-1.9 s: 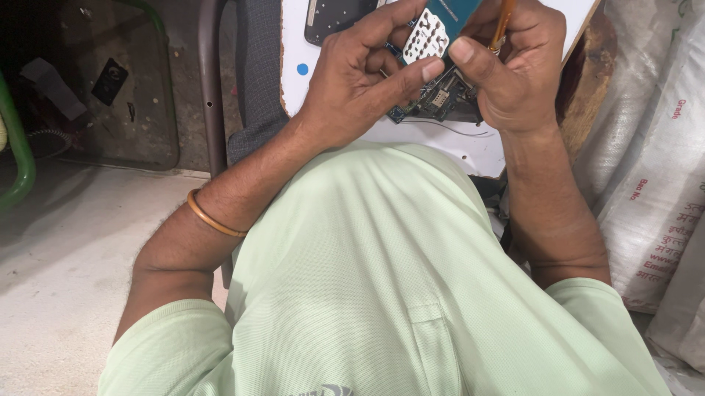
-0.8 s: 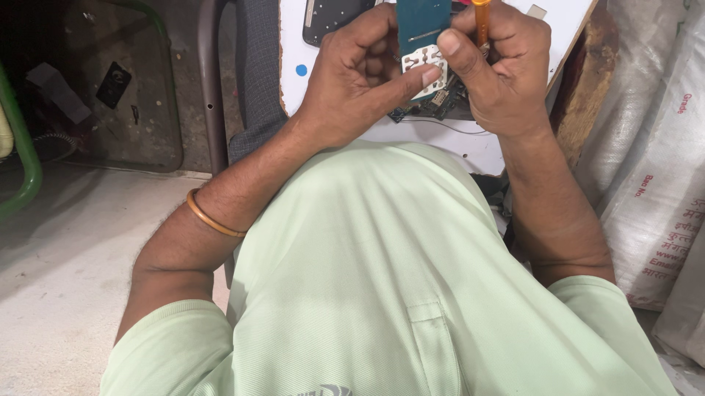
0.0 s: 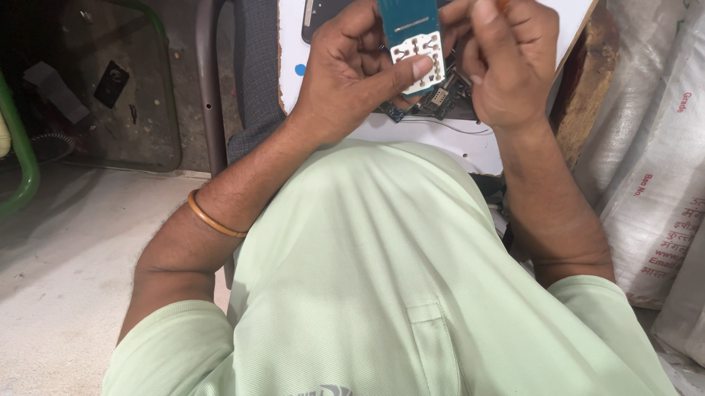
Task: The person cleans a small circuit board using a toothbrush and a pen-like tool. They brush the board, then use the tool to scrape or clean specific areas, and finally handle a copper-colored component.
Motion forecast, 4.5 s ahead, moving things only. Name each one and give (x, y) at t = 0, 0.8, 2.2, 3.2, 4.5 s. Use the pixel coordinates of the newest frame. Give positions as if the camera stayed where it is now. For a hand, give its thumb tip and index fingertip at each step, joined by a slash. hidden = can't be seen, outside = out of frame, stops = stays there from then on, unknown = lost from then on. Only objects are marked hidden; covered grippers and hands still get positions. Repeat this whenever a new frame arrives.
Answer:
teal circuit board with white keypad: (412, 27) (391, 22) (409, 33) (426, 19) (432, 20)
orange pen-like screwdriver: (502, 6) (501, 30) (480, 33) (495, 39) (501, 38)
left hand: (422, 61)/(419, 28) (406, 46)/(399, 26) (429, 59)/(418, 15) (408, 43)/(410, 7) (394, 30)/(410, 10)
right hand: (492, 11)/(456, 27) (462, 28)/outside (462, 28)/(447, 52) (449, 32)/(450, 37) (464, 30)/(458, 39)

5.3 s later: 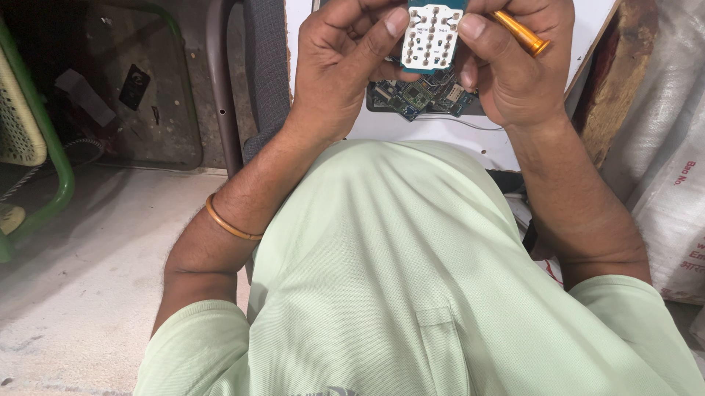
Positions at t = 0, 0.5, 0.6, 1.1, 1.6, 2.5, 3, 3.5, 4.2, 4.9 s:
teal circuit board with white keypad: (435, 9) (437, 9) (439, 10) (437, 11) (438, 12) (438, 12) (420, 31) (432, 39) (442, 39) (436, 17)
orange pen-like screwdriver: (513, 26) (516, 24) (518, 22) (517, 24) (518, 25) (517, 25) (509, 40) (533, 21) (554, 22) (528, 22)
left hand: (393, 22)/(408, 2) (395, 21)/(410, 2) (396, 24)/(411, 0) (397, 26)/(410, 0) (398, 26)/(411, 1) (399, 25)/(413, 1) (411, 33)/(435, 32) (395, 15)/(447, 30) (394, 23)/(458, 40) (413, 36)/(412, 4)
right hand: (471, 18)/(464, 28) (476, 17)/(464, 27) (479, 17)/(465, 25) (474, 20)/(463, 30) (476, 20)/(463, 29) (476, 22)/(462, 24) (459, 30)/(456, 23) (476, 11)/(496, 10) (494, 7)/(519, 1) (479, 17)/(483, 7)

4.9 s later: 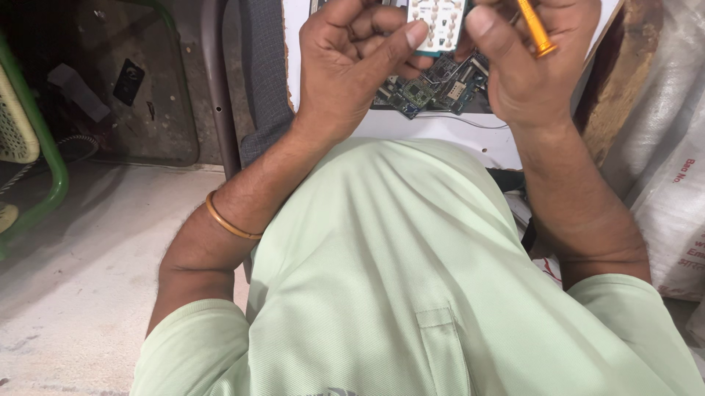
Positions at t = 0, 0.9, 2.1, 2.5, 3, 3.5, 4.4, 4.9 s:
teal circuit board with white keypad: (436, 13) (441, 16) (447, 17) stops
left hand: (412, 32)/outside (415, 40)/outside (418, 46)/outside (416, 43)/outside stops
right hand: (480, 13)/(484, 2) (458, 26)/outside (481, 17)/(478, 2) (481, 13)/(479, 8) (487, 16)/(484, 8) stops

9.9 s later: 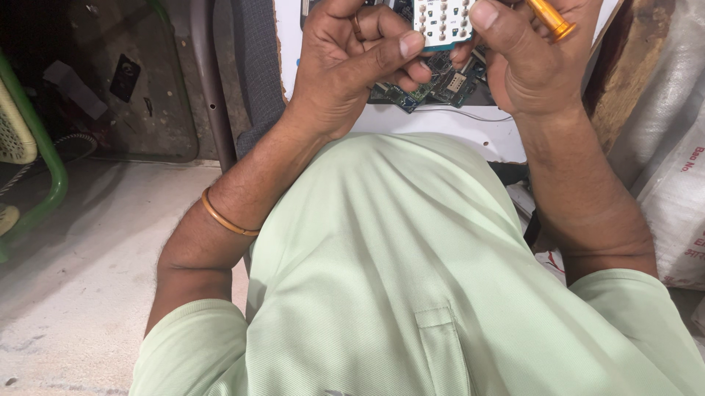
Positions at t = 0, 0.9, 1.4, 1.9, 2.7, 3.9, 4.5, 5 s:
teal circuit board with white keypad: (443, 13) (442, 14) (443, 16) outside (486, 41) outside outside outside
orange pen-like screwdriver: (545, 12) (547, 13) (549, 14) outside outside outside (511, 34) (489, 62)
curved copper strip: hidden hidden hidden hidden hidden (550, 52) (451, 86) (449, 116)
left hand: (408, 41)/outside (408, 42)/outside (409, 43)/(410, 13) (409, 34)/outside (418, 61)/(458, 39) (411, 17)/outside (447, 106)/(453, 83) (441, 138)/(431, 124)
right hand: (483, 5)/(482, 1) (481, 5)/(482, 3) (482, 5)/(483, 4) (463, 25)/outside (440, 86)/(456, 32) (551, 51)/(564, 36) (459, 92)/(473, 56) (462, 114)/(464, 80)

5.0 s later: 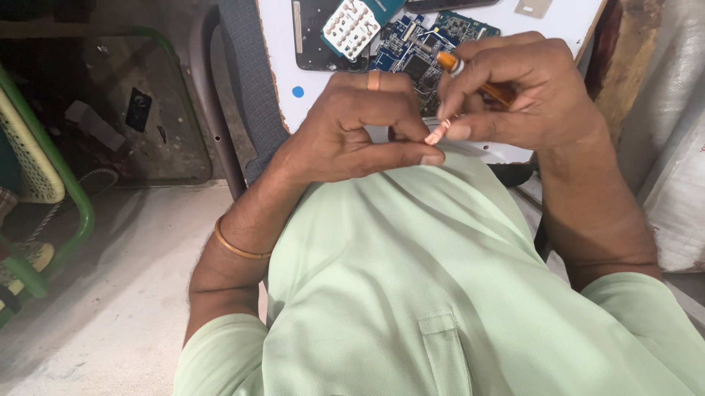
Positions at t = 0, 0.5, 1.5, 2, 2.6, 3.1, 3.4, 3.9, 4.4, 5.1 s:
orange pen-like screwdriver: (471, 77) (502, 75) (426, 121) (426, 113) (440, 124) (433, 139) (437, 140) (439, 127) (428, 108) (428, 130)
curved copper strip: (437, 132) (391, 60) (442, 133) (436, 139) (438, 144) (455, 135) (436, 153) (441, 143) (436, 124) (437, 142)
left hand: (431, 154)/(421, 141) (404, 94)/(391, 74) (436, 156)/(436, 126) (418, 154)/(424, 137) (437, 148)/(439, 131) (436, 153)/(439, 131) (427, 150)/(432, 131) (437, 144)/(436, 125) (427, 121)/(428, 108) (435, 133)/(432, 114)
right hand: (451, 128)/(449, 96) (460, 64)/(447, 42) (457, 109)/(440, 139) (452, 127)/(421, 147) (471, 133)/(438, 163) (450, 148)/(430, 151) (456, 152)/(424, 158) (467, 132)/(421, 147) (472, 105)/(431, 148) (454, 132)/(413, 154)

